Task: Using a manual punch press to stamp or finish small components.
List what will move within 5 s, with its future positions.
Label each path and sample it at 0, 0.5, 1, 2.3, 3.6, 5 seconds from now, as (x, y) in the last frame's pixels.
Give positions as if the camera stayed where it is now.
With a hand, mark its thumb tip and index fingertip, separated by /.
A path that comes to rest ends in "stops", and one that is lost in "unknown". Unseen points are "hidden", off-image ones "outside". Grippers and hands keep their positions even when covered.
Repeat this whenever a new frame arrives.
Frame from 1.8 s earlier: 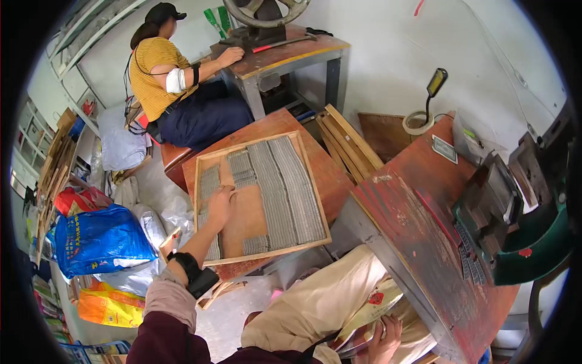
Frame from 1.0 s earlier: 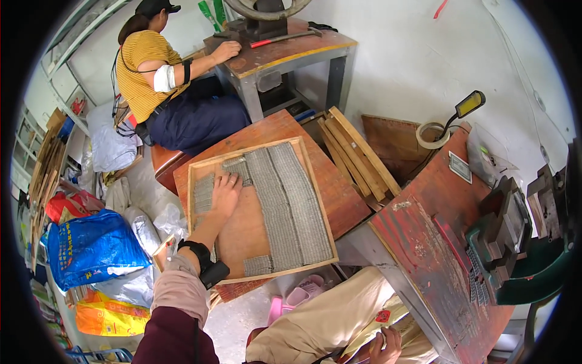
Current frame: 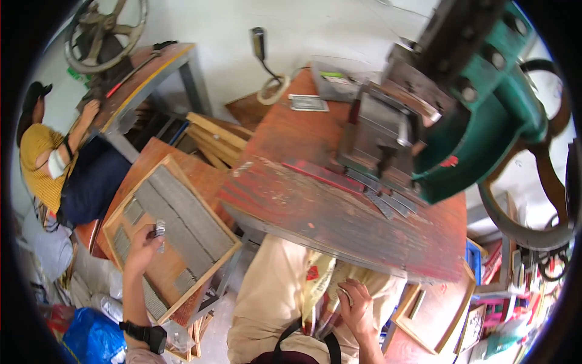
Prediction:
stack of metal link strips: (159, 232) (371, 234) (372, 232) (366, 231) stops
left hand: (161, 239)/(159, 228) (337, 239)/(353, 222) (344, 237)/(362, 208) (337, 240)/(343, 213) (342, 234)/(345, 228) (377, 275)/(375, 267)
right hand: (340, 293)/(342, 286) (368, 249)/(395, 213) (365, 244)/(376, 217) (370, 245)/(383, 229) (375, 248)/(381, 241) (392, 273)/(394, 266)

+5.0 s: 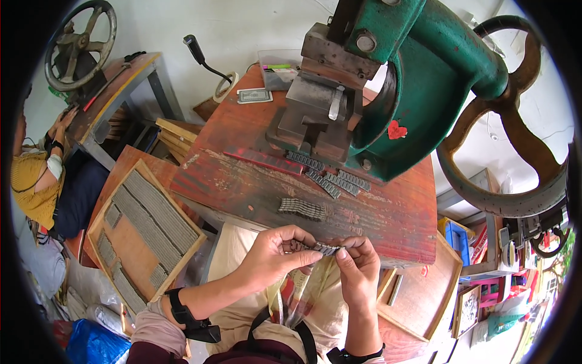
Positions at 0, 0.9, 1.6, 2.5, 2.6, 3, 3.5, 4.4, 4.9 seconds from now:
single metal link strip: (322, 248) (311, 253) (243, 258) (162, 265) (158, 266) (139, 266) stops
left hand: (318, 254)/(318, 246) (309, 263)/(312, 243) (271, 265)/(271, 253) (139, 260)/(127, 256) (139, 253)/(126, 246) (290, 218)/(294, 185) (293, 218)/(298, 194) (298, 216)/(299, 191) (292, 222)/(301, 197)
right hand: (339, 252)/(341, 245) (338, 260)/(342, 253) (320, 265)/(321, 257) (322, 247)/(326, 237) (328, 241)/(335, 228) (313, 219)/(322, 191) (314, 221)/(318, 198) stops

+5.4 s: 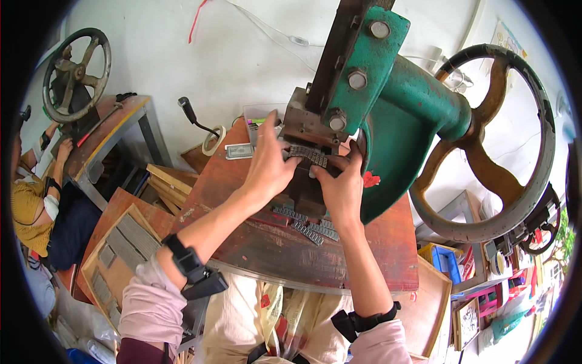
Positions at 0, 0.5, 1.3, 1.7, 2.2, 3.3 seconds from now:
flat red bar: (268, 219) (268, 219) (296, 149) (300, 151) (302, 152) (306, 153)
left hand: (296, 157)/(271, 112) (253, 179)/(247, 161) (283, 150)/(273, 134) (290, 153)/(282, 137) (290, 153)/(282, 138) (296, 155)/(288, 140)
right hand: (316, 170)/(351, 142) (327, 153)/(347, 132) (353, 257)/(359, 245) (350, 256)/(354, 248) stops

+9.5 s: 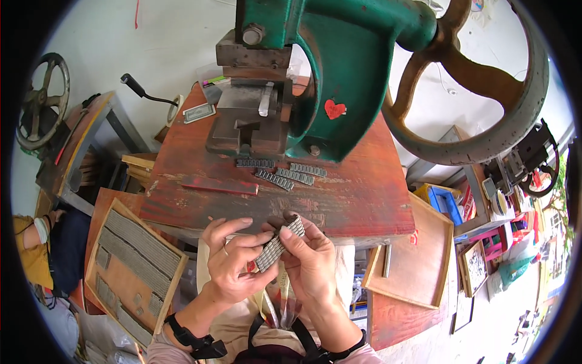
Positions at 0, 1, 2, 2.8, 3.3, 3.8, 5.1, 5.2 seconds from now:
stack of metal link strips: (279, 244) (279, 216) (271, 213) (271, 211) (283, 216) (288, 217) (283, 218) (282, 218)
single metal link strip: hidden hidden (297, 226) (412, 289) (406, 285) stops
bunch of perforated metal strips: (286, 174) (286, 174) (286, 174) (286, 174) (286, 174) (279, 179) (261, 174) (261, 174)
left hand: (274, 256)/(257, 256) (275, 229)/(272, 194) (262, 222)/(263, 203) (268, 219)/(268, 203) (281, 224)/(278, 208) (284, 227)/(282, 211) stops
right hand: (286, 228)/(287, 213) (299, 227)/(304, 212) (304, 232)/(314, 224) (405, 265)/(415, 262) (305, 186)/(308, 180) (292, 184)/(296, 174) (265, 186)/(272, 168) (267, 186)/(273, 169)

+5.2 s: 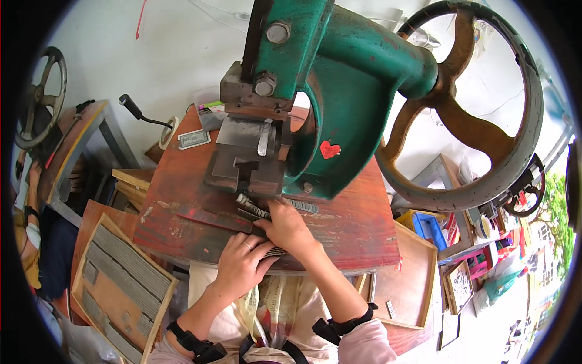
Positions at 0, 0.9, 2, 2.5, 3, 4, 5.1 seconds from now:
stack of metal link strips: (274, 251) (268, 252) (259, 289) (266, 314) hidden hidden hidden
bunch of perforated metal strips: (253, 207) (317, 228) (412, 296) stops
stack of metal link strips: (90, 271) (90, 271) (90, 271) (90, 271) (90, 271) (90, 271) (226, 278)
left hand: (273, 260)/(273, 246) (270, 262)/(268, 236) (249, 283)/(259, 273) (264, 307)/(270, 305) (116, 287)/(113, 284) (105, 282)/(98, 278) (219, 288)/(219, 276)
right hand: (258, 219)/(264, 202) (318, 239)/(326, 227) (264, 316)/(270, 307) (284, 313)/(285, 307) (277, 311)/(280, 301) (270, 312)/(276, 295) (254, 289)/(257, 256)

